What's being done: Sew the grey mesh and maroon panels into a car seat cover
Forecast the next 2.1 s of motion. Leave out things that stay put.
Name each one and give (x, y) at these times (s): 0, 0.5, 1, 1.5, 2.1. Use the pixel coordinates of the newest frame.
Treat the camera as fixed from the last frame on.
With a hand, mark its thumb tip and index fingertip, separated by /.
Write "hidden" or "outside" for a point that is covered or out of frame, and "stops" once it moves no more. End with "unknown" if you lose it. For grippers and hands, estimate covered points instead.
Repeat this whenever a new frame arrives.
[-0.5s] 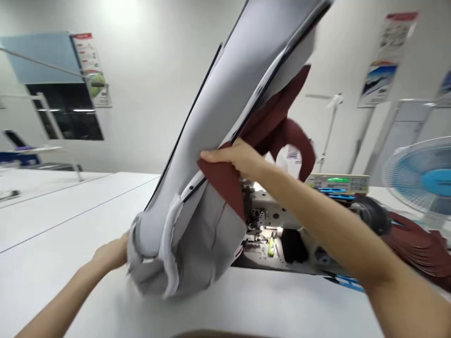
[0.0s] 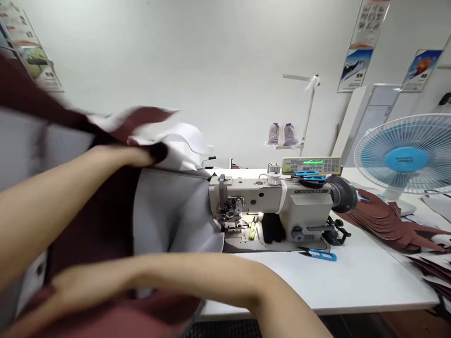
grey mesh and maroon car seat cover: (166, 185) (133, 240) (140, 227) (157, 216) (163, 225)

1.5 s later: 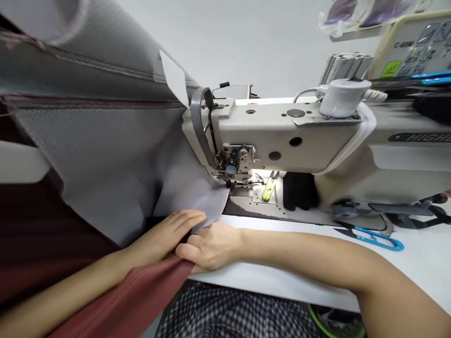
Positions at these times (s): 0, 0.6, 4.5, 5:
grey mesh and maroon car seat cover: (99, 174) (123, 184) (88, 191) (120, 184)
left hand: (190, 239)/(205, 219) (196, 223)/(218, 216) (204, 209)/(210, 197) (213, 200)/(224, 189)
right hand: (178, 270)/(183, 253) (214, 272)/(212, 261) (235, 220)/(219, 226) (229, 223)/(218, 220)

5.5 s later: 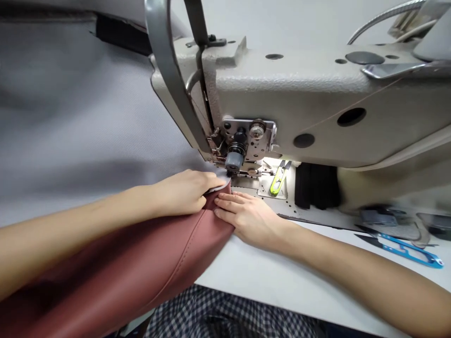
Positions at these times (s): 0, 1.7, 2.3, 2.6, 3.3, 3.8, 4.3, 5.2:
grey mesh and maroon car seat cover: (102, 169) outside (55, 184) (80, 172) (106, 166) (116, 164) (120, 168) (106, 192)
left hand: (202, 194)/(225, 189) (23, 264)/(17, 235) (214, 204)/(220, 188) (200, 197)/(221, 188) (208, 195)/(221, 190) (211, 199)/(216, 202) (216, 195)/(221, 193) (225, 194)/(222, 191)
right hand: (226, 219)/(215, 211) (218, 217)/(209, 201) (217, 214)/(210, 206) (218, 214)/(210, 202) (224, 207)/(216, 195) (215, 221)/(215, 212) (215, 221)/(213, 206) (209, 234)/(201, 224)

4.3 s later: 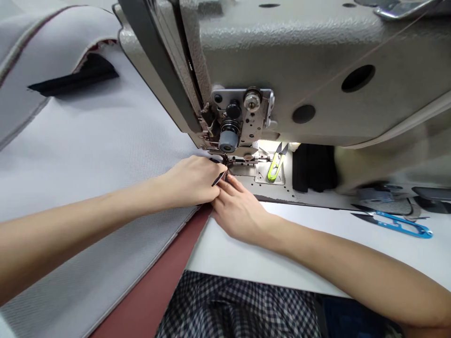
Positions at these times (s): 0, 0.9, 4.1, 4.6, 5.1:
grey mesh and maroon car seat cover: (99, 160) (85, 187) (13, 241) (37, 187) (73, 176)
left hand: (211, 186)/(216, 184) (220, 183)/(216, 181) (212, 232)/(205, 207) (201, 209)/(216, 181) (208, 202)/(224, 186)
right hand: (211, 211)/(209, 197) (207, 225)/(197, 216) (161, 283)/(158, 260) (193, 274)/(188, 260) (190, 267)/(193, 266)

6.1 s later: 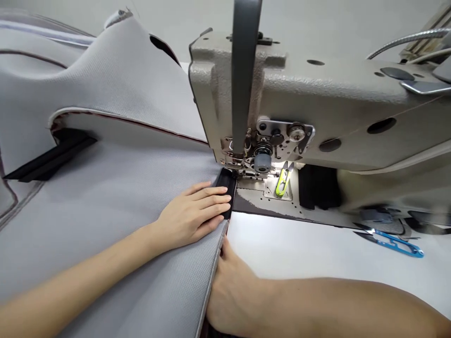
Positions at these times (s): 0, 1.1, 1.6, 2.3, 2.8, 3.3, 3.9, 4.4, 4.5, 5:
grey mesh and maroon car seat cover: (109, 183) (126, 170) (134, 172) (121, 165) (110, 168) (102, 167) (104, 160) (100, 166) (97, 165) (85, 165)
left hand: (221, 216)/(231, 208) (223, 197)/(235, 192) (212, 200)/(233, 201) (219, 189)/(235, 190) (234, 213)/(230, 192) (230, 205)/(231, 191) (234, 195)/(231, 185) (234, 236)/(237, 200) (216, 274)/(231, 237) (179, 253)/(190, 247)
right hand: (193, 290)/(192, 282) (205, 273)/(207, 273) (207, 281)/(206, 277) (209, 255)/(207, 253) (271, 206)/(262, 196) (280, 178)/(269, 179) (283, 180)/(267, 179) (281, 188)/(267, 180) (276, 195)/(261, 189) (189, 295)/(193, 279)

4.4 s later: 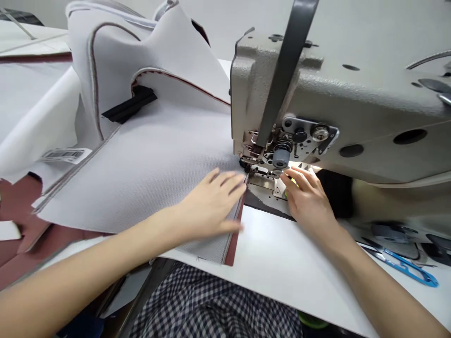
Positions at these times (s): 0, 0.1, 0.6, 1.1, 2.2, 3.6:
grey mesh and maroon car seat cover: (134, 141) (132, 140) (126, 137) (137, 135) (155, 113) (146, 95)
left hand: (239, 225)/(246, 193) (217, 256)/(236, 225) (190, 228)/(201, 224) (213, 234)/(233, 218) (238, 196)/(248, 189) (224, 167)/(242, 174)
right hand: (291, 188)/(278, 178) (285, 194)/(271, 185) (194, 267)/(198, 254) (159, 298)/(174, 239) (180, 213)/(191, 191) (196, 180)/(203, 161)

